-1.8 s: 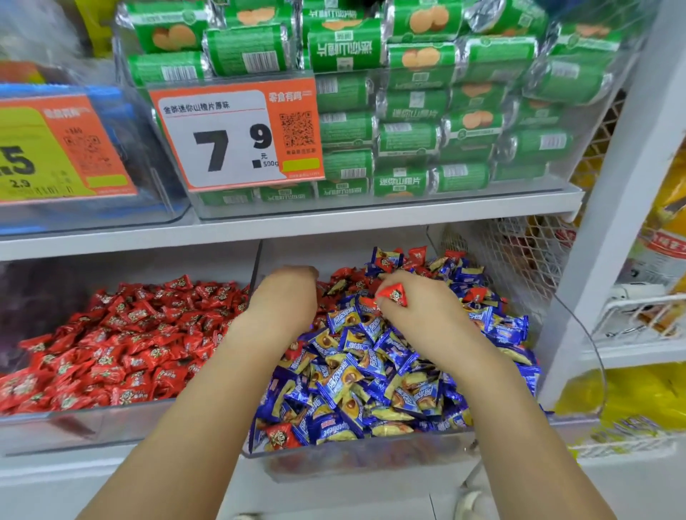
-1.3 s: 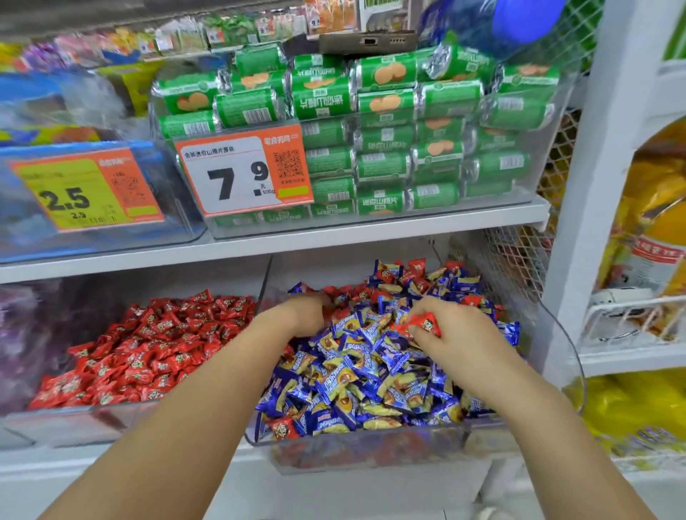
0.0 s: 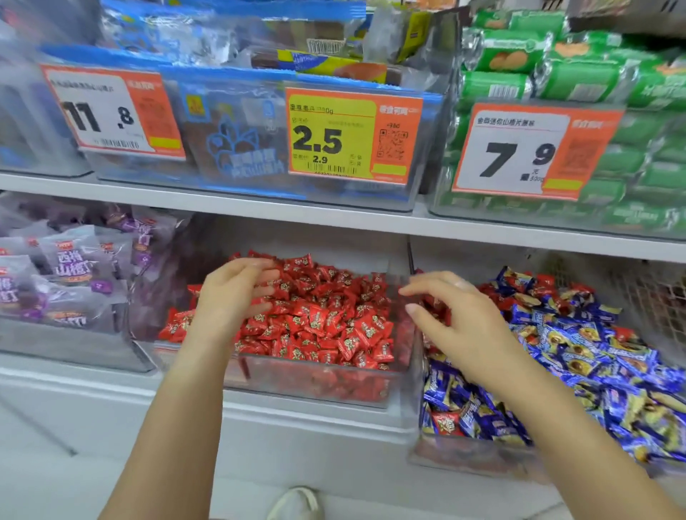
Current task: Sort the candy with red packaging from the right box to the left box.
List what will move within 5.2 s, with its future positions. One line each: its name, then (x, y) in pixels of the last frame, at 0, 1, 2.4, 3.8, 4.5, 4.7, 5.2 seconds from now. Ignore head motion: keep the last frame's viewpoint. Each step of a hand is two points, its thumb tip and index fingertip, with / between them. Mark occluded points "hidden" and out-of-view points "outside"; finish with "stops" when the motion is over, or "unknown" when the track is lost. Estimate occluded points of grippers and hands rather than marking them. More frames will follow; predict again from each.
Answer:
clear bin of mixed blue and red candies: (557, 370) (534, 363) (552, 377) stops
red wrapped candies: hidden hidden (631, 368) (627, 385) (559, 337) (577, 327) (509, 341)
left hand: (257, 262)/(277, 261) (445, 346)/(445, 315) (576, 357)/(527, 322) (506, 365)/(487, 321) (510, 351)/(495, 353) (529, 371)/(503, 365) (469, 309)/(477, 296)
right hand: (407, 306)/(395, 294) (418, 325)/(403, 314) (620, 303)/(601, 305) (585, 390)/(626, 397) (550, 333)/(534, 317) (549, 319)/(551, 318) (536, 343)/(497, 320)

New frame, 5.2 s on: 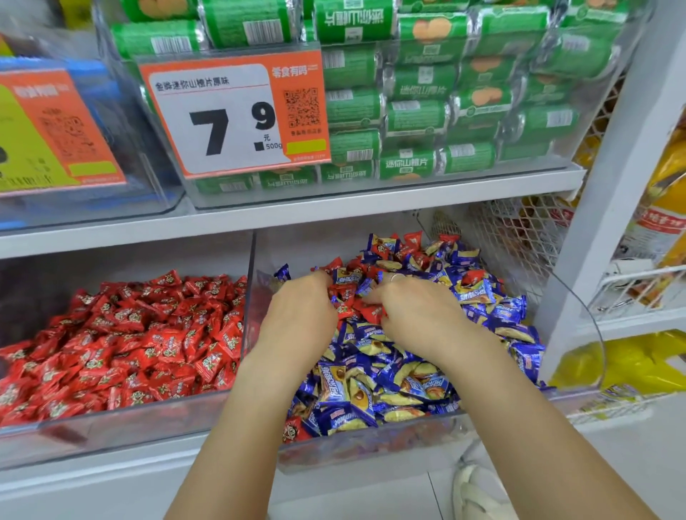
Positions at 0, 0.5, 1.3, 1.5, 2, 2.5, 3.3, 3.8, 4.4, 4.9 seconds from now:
red wrapped candies: (372, 312) (405, 307) (403, 283) (362, 281) (349, 288) hidden hidden hidden hidden hidden
red wrapped candies: (339, 306) (361, 305) (299, 288) (282, 287) (206, 281) (93, 318) hidden hidden hidden hidden
left hand: (316, 293)/(331, 275) (381, 305)/(342, 287) (294, 282)/(292, 283) (276, 288)/(278, 292) (204, 286)/(204, 293) (82, 296)/(91, 295) unknown
right hand: (394, 308)/(360, 294) (401, 303)/(396, 287) (391, 291)/(384, 280) (340, 286)/(356, 293) (335, 289)/(334, 278) (114, 323)/(147, 272) (297, 296)/(292, 278) (301, 327)/(283, 300) (372, 358)/(349, 299) (413, 388)/(444, 340)

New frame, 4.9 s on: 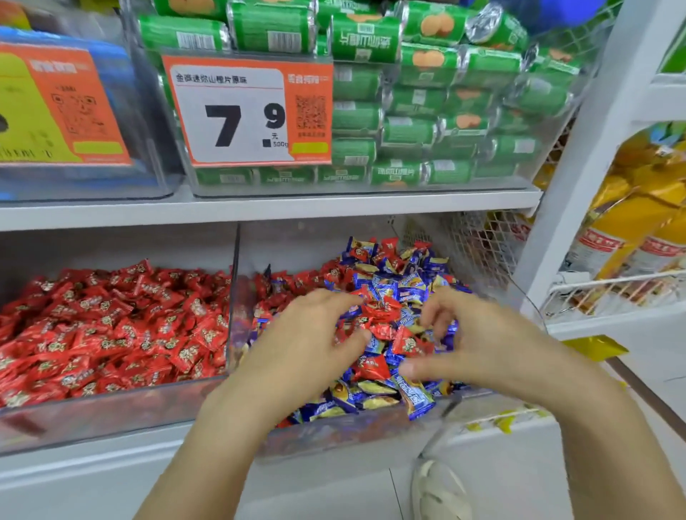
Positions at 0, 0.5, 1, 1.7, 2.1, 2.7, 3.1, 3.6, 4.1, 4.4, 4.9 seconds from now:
red wrapped candies: hidden hidden hidden (463, 384) (497, 316) (406, 295) (415, 300) (426, 295) (397, 322) (381, 337) (380, 339)
red wrapped candies: hidden hidden hidden (350, 331) (361, 287) (315, 294) (331, 299) (352, 306) (282, 273) (303, 278) (335, 286)
left hand: (369, 321)/(368, 285) (365, 325)/(375, 308) (345, 318)/(361, 326) (376, 337)/(353, 328) (352, 302)/(369, 286) (323, 278)/(327, 289) (400, 347)/(381, 297) (377, 308)/(348, 302) (290, 267)/(277, 269) (268, 329)/(276, 323) (346, 281)/(324, 284)
right hand: (393, 374)/(419, 333) (450, 318)/(462, 288) (415, 317)/(394, 309) (432, 381)/(448, 361) (480, 317)/(472, 322) (380, 290)/(391, 295) (397, 300)/(410, 308) (396, 304)/(416, 297) (364, 333)/(362, 293) (369, 338)/(366, 309) (359, 345)/(371, 333)

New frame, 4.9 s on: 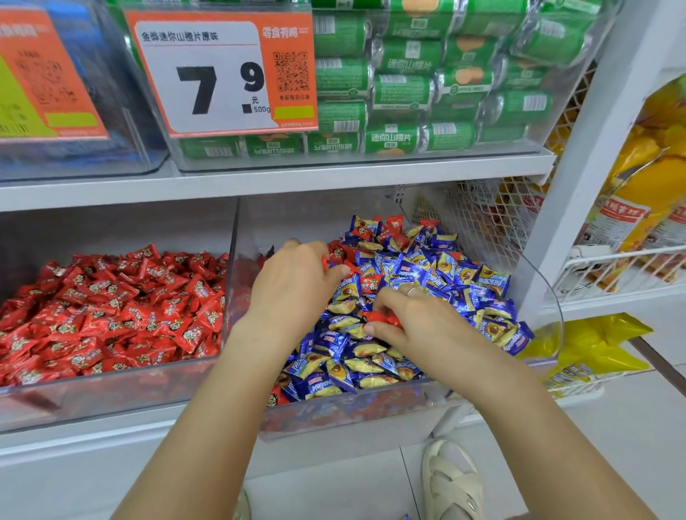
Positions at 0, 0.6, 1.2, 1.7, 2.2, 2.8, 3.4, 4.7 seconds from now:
red wrapped candies: (382, 318) (394, 265) (355, 283) (255, 278) hidden hidden hidden hidden
red wrapped candies: (334, 265) (351, 261) (309, 274) (115, 278) hidden hidden hidden hidden
left hand: (346, 260)/(324, 264) (356, 260)/(348, 253) (320, 269)/(311, 246) (132, 276)/(128, 267) (75, 241)/(98, 243) (254, 302)/(254, 283) (249, 299)/(250, 266) (247, 301)/(245, 265)
right hand: (359, 324)/(372, 312) (365, 277)/(375, 269) (362, 285)/(351, 264) (234, 294)/(227, 264) (236, 306)/(219, 293) (272, 343)/(258, 318) (254, 394)/(254, 384) (285, 399)/(255, 332)

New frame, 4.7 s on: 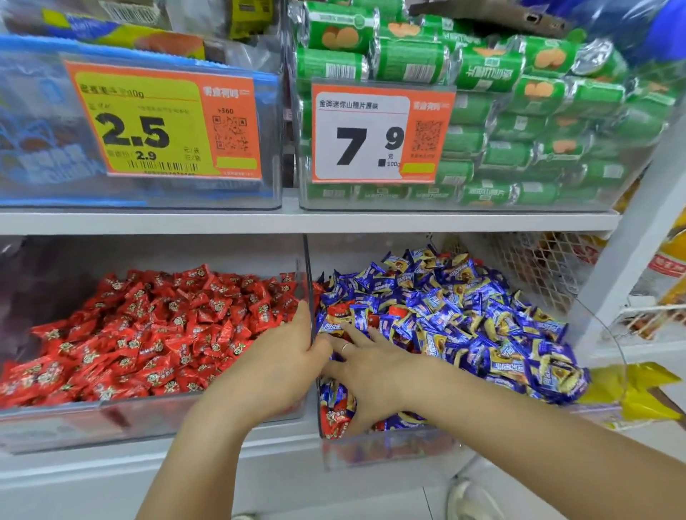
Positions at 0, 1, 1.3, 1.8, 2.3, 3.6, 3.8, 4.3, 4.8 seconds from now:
red wrapped candies: hidden (467, 315) (467, 315) (471, 329) (482, 286) (466, 296) (491, 306) (515, 294) (403, 286)
red wrapped candies: hidden hidden hidden hidden hidden (405, 305) (401, 314) (394, 296) (248, 291)
left hand: (327, 329)/(317, 293) (356, 291)/(349, 264) (421, 328)/(422, 300) (411, 327)/(423, 334) (422, 323)/(406, 332) (404, 300)/(417, 280) (406, 315)/(406, 304) (415, 291)/(391, 320) (272, 277)/(254, 270)
right hand: (346, 429)/(311, 358) (479, 291)/(469, 276) (482, 304)/(468, 290) (468, 320)/(458, 303) (468, 287)/(455, 289) (464, 301)/(444, 277) (481, 305)/(471, 305) (486, 280)/(502, 311) (388, 279)/(369, 275)

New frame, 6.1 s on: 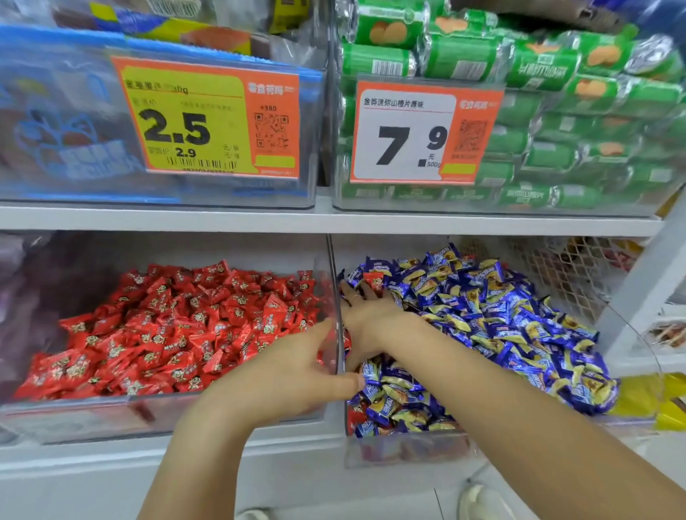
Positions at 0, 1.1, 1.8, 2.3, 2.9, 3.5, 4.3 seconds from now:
clear bin of mixed blue and red candies: (472, 348) (468, 355) (457, 353) (469, 359) (480, 353) stops
red wrapped candies: hidden hidden hidden (508, 325) (508, 325) (524, 327) (568, 318)
red wrapped candies: hidden hidden hidden hidden (471, 348) (485, 330) (400, 305)
left hand: (369, 384)/(363, 341) (366, 384)/(360, 337) (365, 365)/(349, 326) (352, 365)/(349, 276) (508, 359)/(487, 312) (506, 337)/(501, 296) (438, 304)/(413, 316)
right hand: (345, 377)/(333, 295) (342, 418)/(340, 370) (401, 325)/(412, 304) (501, 344)/(480, 295) (499, 334)/(486, 297) (499, 327)/(489, 306) (527, 306)/(529, 315)

